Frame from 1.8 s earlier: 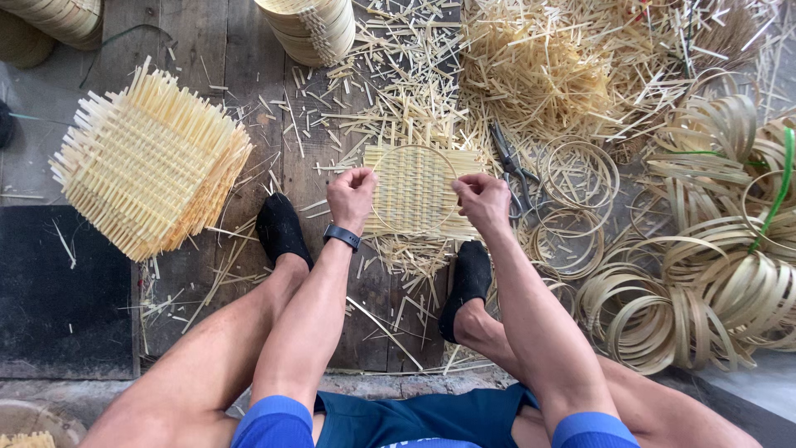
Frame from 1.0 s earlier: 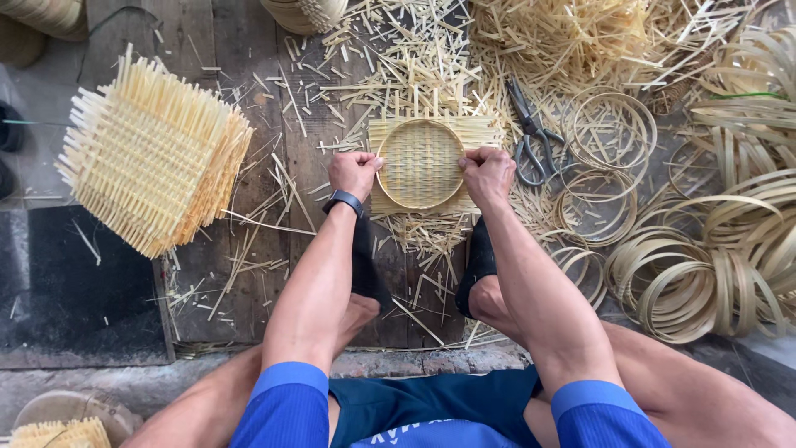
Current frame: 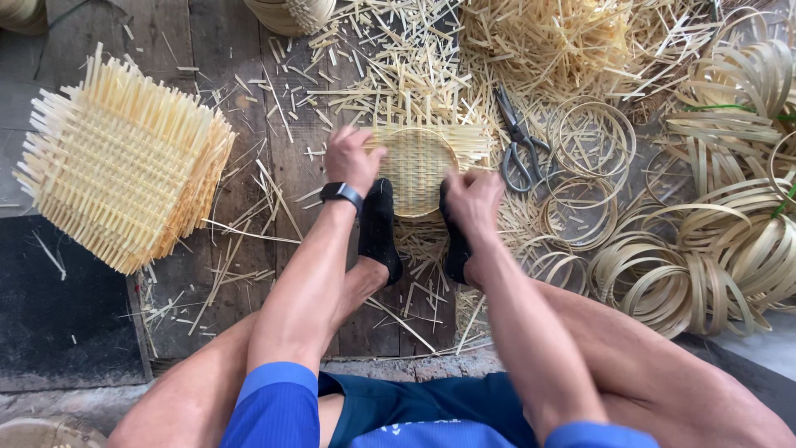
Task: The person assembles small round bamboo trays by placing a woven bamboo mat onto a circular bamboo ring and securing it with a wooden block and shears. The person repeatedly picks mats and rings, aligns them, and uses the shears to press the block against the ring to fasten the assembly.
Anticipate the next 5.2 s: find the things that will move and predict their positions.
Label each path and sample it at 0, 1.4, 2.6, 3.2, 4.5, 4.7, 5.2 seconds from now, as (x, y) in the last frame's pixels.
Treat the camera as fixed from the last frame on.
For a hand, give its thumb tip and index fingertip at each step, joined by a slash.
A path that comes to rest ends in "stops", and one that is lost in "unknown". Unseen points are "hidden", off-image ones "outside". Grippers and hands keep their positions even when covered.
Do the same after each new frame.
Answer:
woven bamboo mat: (417, 172) (413, 169) (445, 139) (416, 178) stops
thin bamboo ring: (413, 172) (414, 167) (442, 140) (414, 181) (423, 179) stops
round wooden block with square handle: hidden hidden hidden (413, 181) (424, 177) stops
large metal shears: (517, 136) (517, 136) (517, 136) (517, 136) (481, 187) (473, 178) (476, 181)
left hand: (381, 151)/(370, 138) (388, 124)/(384, 130) (435, 154)/(437, 146) (424, 202)/(392, 167) (454, 193)/(405, 154) (449, 199)/(420, 152) (429, 203)/(424, 147)
right hand: (446, 176)/(451, 188) (413, 118)/(421, 130) (722, 365)/(725, 348) (545, 293)/(542, 287) (496, 196)/(510, 194) (487, 193)/(506, 181) (498, 188)/(507, 186)

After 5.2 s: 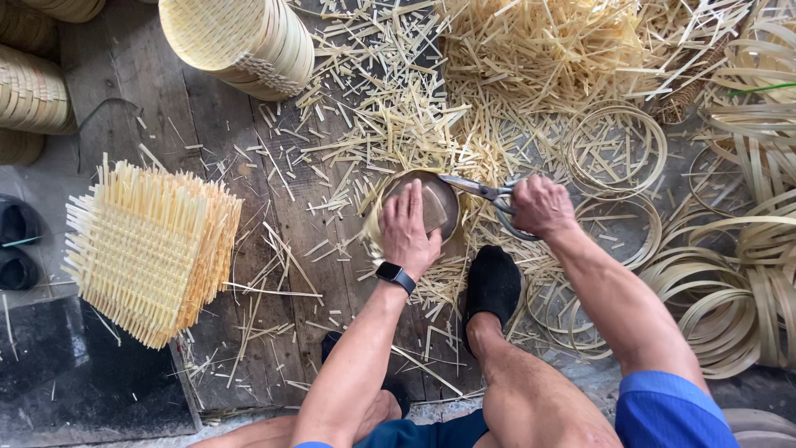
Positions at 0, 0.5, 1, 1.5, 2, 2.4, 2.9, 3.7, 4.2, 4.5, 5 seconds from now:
woven bamboo mat: (417, 208) (417, 207) (417, 210) (415, 212) (413, 212) (416, 214) (419, 211) (420, 214) (421, 219) (426, 223) (434, 225)
thin bamboo ring: (418, 208) (419, 207) (419, 212) (418, 212) (414, 213) (416, 214) (420, 212) (420, 214) (421, 219) (426, 223) (434, 225)
round wooden block with square handle: (420, 208) (422, 209) (421, 213) (419, 213) (416, 214) (417, 214) (420, 213) (422, 215) (423, 221) (425, 226) (434, 227)
large metal shears: (490, 193) (487, 187) (483, 190) (502, 184) (489, 188) (494, 187) (484, 188) (507, 172) (487, 201) (541, 177) (520, 157)
left hand: (432, 229)/(415, 178) (451, 227)/(416, 186) (442, 234)/(407, 183) (433, 238)/(412, 181) (434, 227)/(387, 192) (434, 231)/(402, 185) (449, 237)/(423, 189) (445, 235)/(435, 191) (451, 226)/(409, 194) (395, 190)/(379, 178) (416, 197)/(409, 191)
right hand: (516, 197)/(527, 192) (506, 200)/(526, 191) (505, 197)/(522, 184) (513, 200)/(538, 184) (503, 201)/(527, 184) (516, 198)/(534, 191) (520, 197)/(529, 190) (527, 191)/(549, 187) (505, 216)/(526, 213) (530, 214)/(565, 196) (461, 200)/(466, 203)

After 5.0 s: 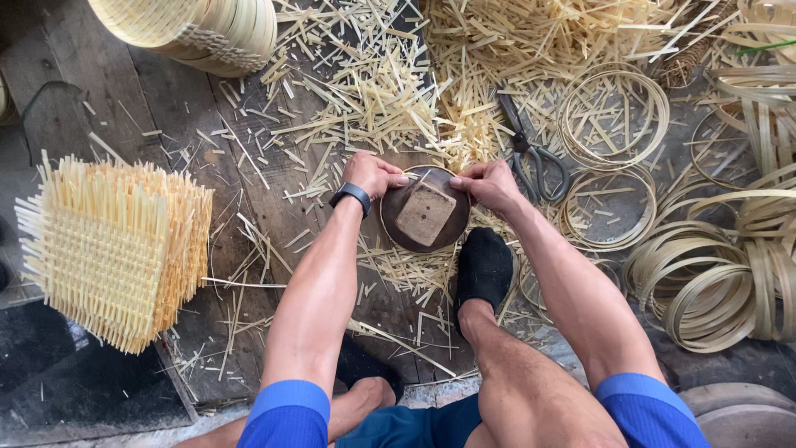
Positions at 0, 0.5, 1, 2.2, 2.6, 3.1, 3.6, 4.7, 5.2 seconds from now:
woven bamboo mat: (424, 209) (428, 211) (420, 207) (398, 215) (375, 205) (227, 29) outside (118, 31) (118, 31)
thin bamboo ring: (424, 209) (428, 210) (421, 207) (400, 214) (377, 204) (240, 27) outside (125, 15) hidden
round wooden block with square handle: (424, 212) (430, 211) (420, 206) (448, 214) (514, 177) (507, 177) (507, 172) (391, 206) (397, 196)
woven bamboo mat: (106, 255) (106, 255) (106, 255) (106, 255) (106, 255) (106, 255) (106, 255) (106, 255) (122, 189)
left hand: (404, 181)/(397, 174) (395, 217)/(392, 210) (393, 229)/(399, 234) (352, 195)/(376, 212) (427, 208)/(396, 187) (273, 104)/(281, 93) (191, 26)/(198, 16) (242, 215)/(215, 198) (114, 254)/(118, 254)
right hand: (452, 182)/(457, 185) (464, 213)/(462, 216) (454, 226)/(455, 227) (456, 208)/(461, 195) (493, 189)/(536, 158) (486, 187)/(527, 159) (487, 182)/(525, 152) (416, 210)/(412, 215) (460, 204)/(450, 209)

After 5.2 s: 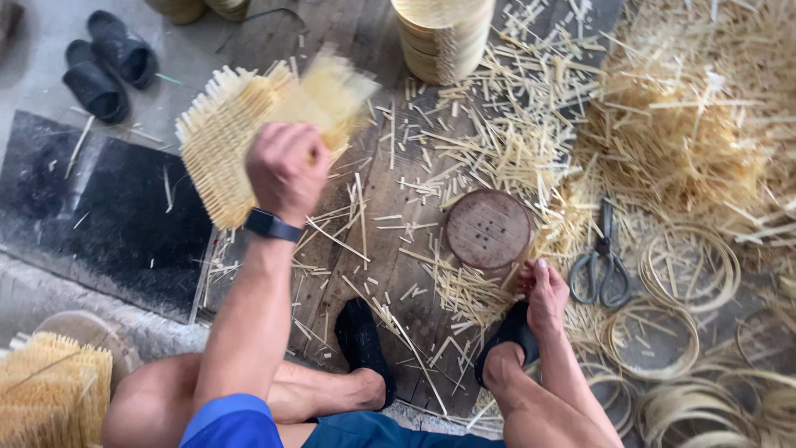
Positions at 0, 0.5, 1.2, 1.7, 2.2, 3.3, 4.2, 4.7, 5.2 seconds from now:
woven bamboo mat: (326, 106) (488, 216) (504, 226) (504, 232) (506, 229) stops
woven bamboo mat: (321, 100) (478, 204) (297, 94) (258, 176) stops
thin bamboo ring: hidden hidden hidden hidden hidden hidden (727, 289) (607, 357) (529, 384)
left hand: (310, 139)/(314, 141) (467, 256)/(470, 249) (295, 165)/(292, 153) (444, 227)/(440, 219) (443, 228)/(435, 213) (465, 275)/(459, 272) (488, 312)/(483, 307) (567, 275)/(585, 281) (504, 227)/(502, 297)
right hand: (541, 261)/(527, 262) (570, 248)/(535, 246) (536, 259)/(544, 245) (525, 244)/(533, 234) (524, 244)/(535, 234) (534, 245)/(551, 239) (699, 313)/(699, 313) (643, 351)/(676, 314) (510, 315)/(511, 301)

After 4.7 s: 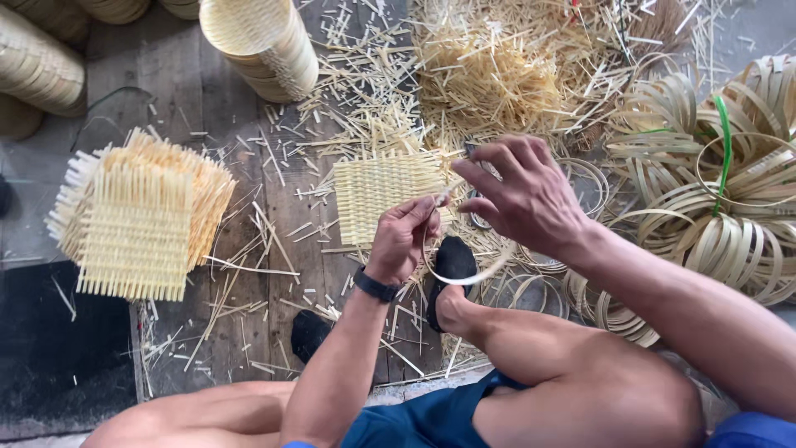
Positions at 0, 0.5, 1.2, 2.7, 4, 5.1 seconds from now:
woven bamboo mat: (388, 197) (388, 197) (388, 197) (379, 208) (377, 210) (382, 214)
thin bamboo ring: (468, 236) (428, 287) (391, 217) (373, 208) (376, 214) (382, 213)
left hand: (425, 198)/(441, 197) (357, 179)/(383, 235) (335, 181)/(343, 194) (341, 213)/(334, 209) (342, 219)/(335, 212) (369, 178)/(369, 181)
right hand: (471, 211)/(471, 172) (389, 241)/(383, 229) (432, 162)/(421, 183) (411, 204)/(415, 199) (405, 196)/(418, 200) (377, 171)/(383, 179)

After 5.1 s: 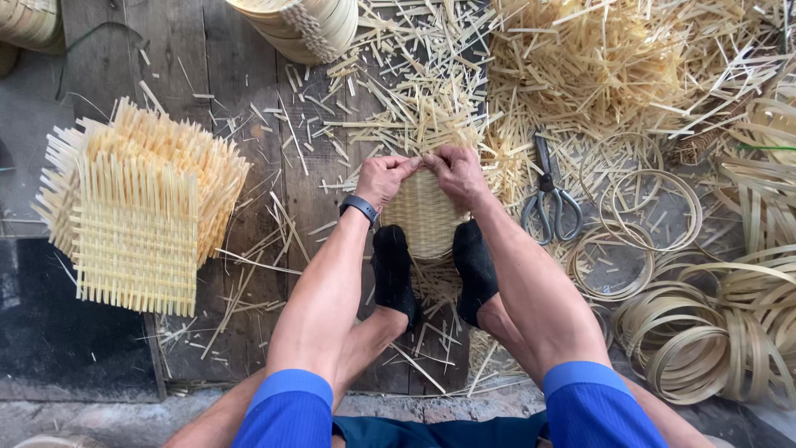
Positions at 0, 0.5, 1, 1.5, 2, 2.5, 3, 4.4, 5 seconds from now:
large metal shears: (546, 183) (546, 183) (546, 183) (538, 189) (543, 193) (537, 218) (497, 217) (500, 213) (487, 207)
woven bamboo mat: (425, 209) (423, 207) (425, 199) (431, 223) (437, 217) (429, 221) (436, 221) (439, 226) (441, 226)
thin bamboo ring: (425, 209) (423, 207) (425, 199) (429, 226) (436, 219) (428, 222) (436, 223) (441, 227) (442, 227)
left hand: (416, 164)/(415, 166) (385, 185)/(378, 190) (399, 188)/(391, 173) (406, 263)/(412, 254) (454, 243)/(415, 197) (445, 245)/(407, 202) (444, 245)/(429, 198) (440, 259)/(455, 202) (448, 254)/(439, 202)
right hand: (427, 158)/(433, 168) (416, 157)/(424, 168) (582, 173)/(599, 169) (536, 230)/(548, 221) (528, 216)/(543, 205) (528, 246)/(541, 239) (519, 223)/(533, 224) (514, 224)/(537, 211) (506, 221)/(523, 210)

